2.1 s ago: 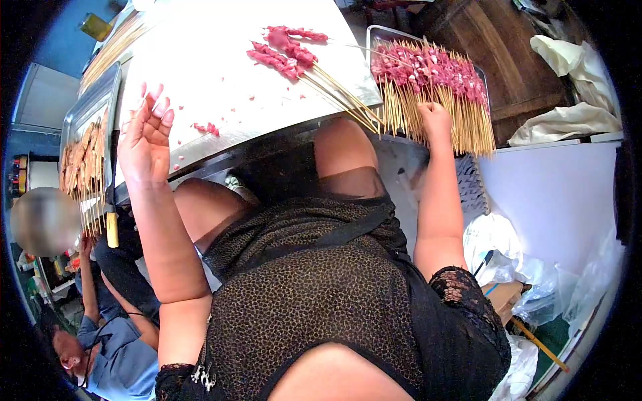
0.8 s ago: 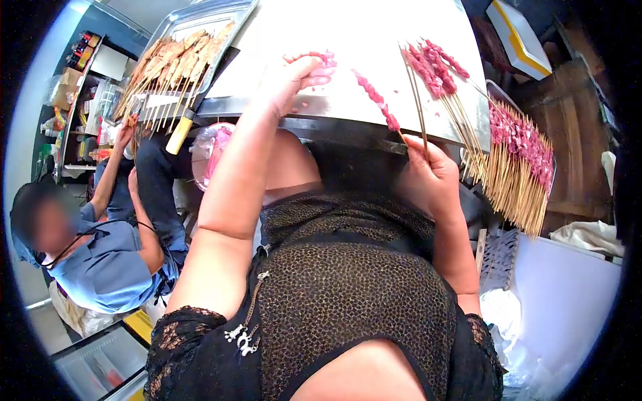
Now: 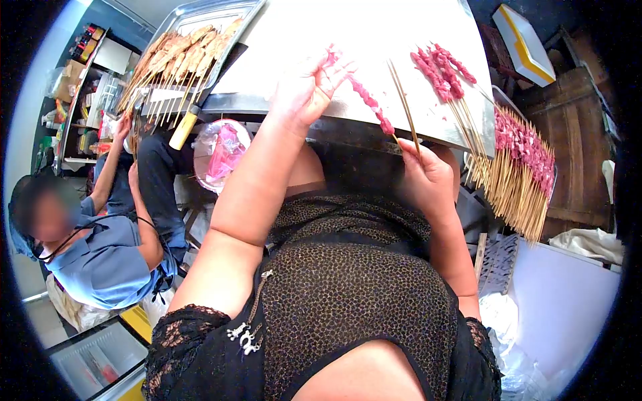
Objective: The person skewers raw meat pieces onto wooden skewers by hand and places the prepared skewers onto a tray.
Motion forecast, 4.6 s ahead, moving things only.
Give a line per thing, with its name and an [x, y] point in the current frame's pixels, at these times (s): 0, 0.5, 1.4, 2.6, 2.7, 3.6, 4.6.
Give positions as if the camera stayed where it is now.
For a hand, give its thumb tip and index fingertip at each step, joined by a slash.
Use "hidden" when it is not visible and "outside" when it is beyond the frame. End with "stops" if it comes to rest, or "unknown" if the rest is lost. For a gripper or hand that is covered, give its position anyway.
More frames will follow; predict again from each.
first single raw meat skewer: [377, 110] [375, 110] [375, 106] [373, 106] [374, 107] [529, 143] hidden
pair of bare wooden skewers: [406, 108] [404, 106] [407, 101] [401, 98] [401, 111] hidden [525, 138]
small raw meat piece: [331, 55] [330, 50] [340, 51] [359, 51] [360, 51] hidden hidden
small raw meat piece: [312, 65] [312, 65] [312, 65] [312, 65] [312, 65] [325, 69] [335, 51]
left hand: [321, 53]/[335, 46] [326, 54]/[337, 47] [331, 51]/[343, 48] [352, 47]/[366, 58] [352, 46]/[365, 58] [314, 73]/[311, 64] [311, 50]/[314, 45]
right hand: [405, 154]/[401, 141] [402, 155]/[399, 143] [401, 152]/[397, 138] [389, 145]/[382, 132] [390, 146]/[383, 133] [527, 143]/[528, 134] [516, 169]/[514, 167]

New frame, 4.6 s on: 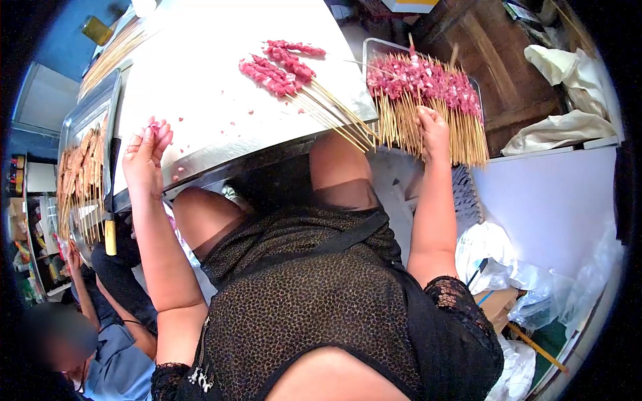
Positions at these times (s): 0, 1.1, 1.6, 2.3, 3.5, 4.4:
second single raw meat skewer: [418, 85] [200, 153] [199, 151] [206, 150] [210, 155] hidden
pair of bare wooden skewers: [415, 74] [249, 135] [245, 149] [257, 137] [256, 128] [493, 135]
small raw meat piece: [155, 127] [148, 123] [144, 129] [159, 130] [172, 117] hidden
left hand: [151, 127]/[154, 119] [147, 131]/[153, 120] [143, 132]/[154, 118] [155, 132]/[171, 124] [168, 116]/[179, 110] [225, 112]/[206, 94]
right hand: [420, 110]/[417, 109] [264, 189]/[256, 180] [267, 186]/[260, 175] [272, 182]/[265, 172] [258, 185]/[247, 180] [479, 159]/[475, 155]

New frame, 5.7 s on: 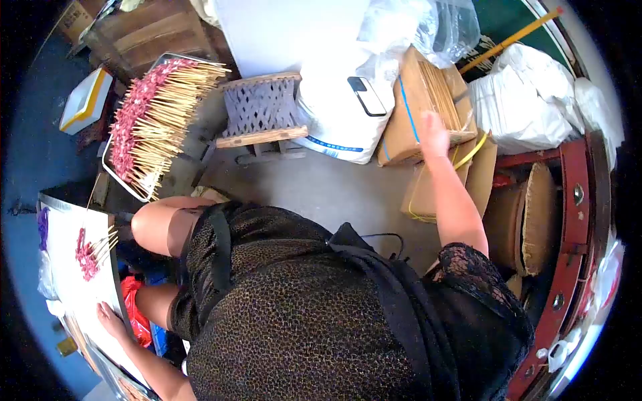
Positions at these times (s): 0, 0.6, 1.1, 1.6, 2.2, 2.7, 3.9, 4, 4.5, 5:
left hand: [103, 303]/[98, 302] [101, 301]/[97, 301] [105, 304]/[100, 303] [119, 329]/[113, 339] [99, 282]/[88, 294] [90, 277]/[81, 288] [148, 374]/[144, 369] [170, 383]/[164, 377] [194, 381]/[185, 376] [125, 357]/[122, 355]
right hand: [423, 116]/[425, 117] [502, 162]/[497, 164] [455, 176]/[455, 176] [450, 110]/[455, 104] [114, 269]/[87, 267] [86, 228]/[85, 211] [98, 266]/[94, 250] [98, 267]/[93, 252] [98, 248]/[100, 242] [93, 245]/[94, 236]

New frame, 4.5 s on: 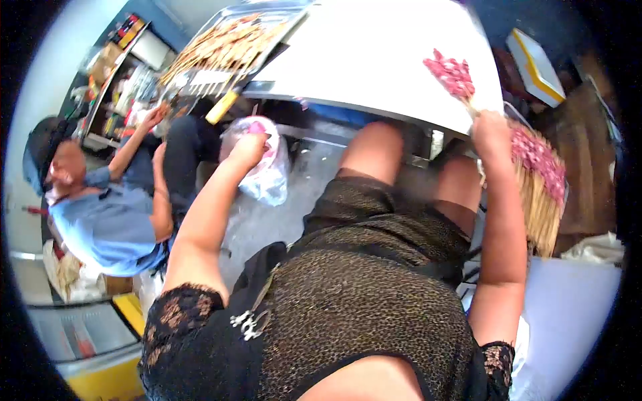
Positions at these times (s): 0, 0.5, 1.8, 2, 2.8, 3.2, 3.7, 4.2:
bunch of raw meat skewers: [461, 92] [470, 92] [540, 115] [542, 115] [539, 108] [528, 102] [535, 111] [533, 111]
left hand: [261, 150]/[268, 138] [317, 72]/[314, 63] [437, 48]/[422, 21] [439, 48]/[428, 32] [433, 45]/[430, 41] [469, 91]/[474, 89] [416, 65]/[419, 63] [430, 73]/[432, 73]
right hand: [479, 120]/[482, 125] [486, 118]/[490, 119] [511, 124]/[504, 125] [515, 121]/[507, 122] [513, 122]/[504, 124] [505, 119]/[497, 122] [515, 128]/[507, 131] [514, 128]/[507, 131]

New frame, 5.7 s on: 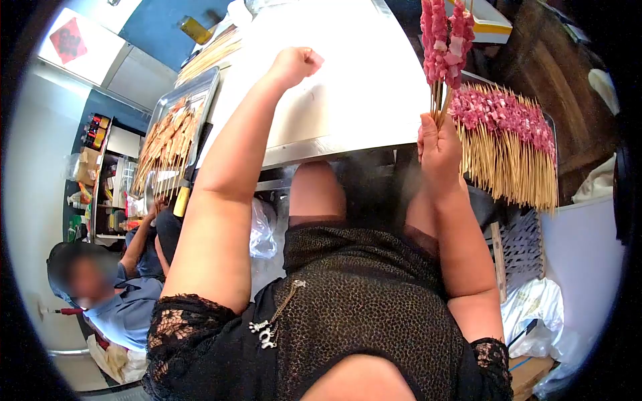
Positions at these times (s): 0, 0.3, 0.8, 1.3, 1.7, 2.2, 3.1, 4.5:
bunch of raw meat skewers: [443, 72] [433, 74] [429, 70] [413, 76] [388, 77] [531, 108] [523, 132] [500, 146]
left hand: [318, 69]/[319, 66] [311, 98]/[314, 93] [322, 61]/[329, 58] [246, 192]/[251, 182] [219, 214]/[214, 209] [208, 208]/[210, 211] [232, 228]/[222, 209] [222, 221]/[226, 221]
right hand: [426, 117]/[423, 127] [417, 119]/[415, 127] [416, 115]/[413, 120] [402, 122]/[400, 131] [384, 127]/[385, 137] [523, 145]/[522, 144] [526, 158]/[535, 153] [493, 171]/[498, 160]

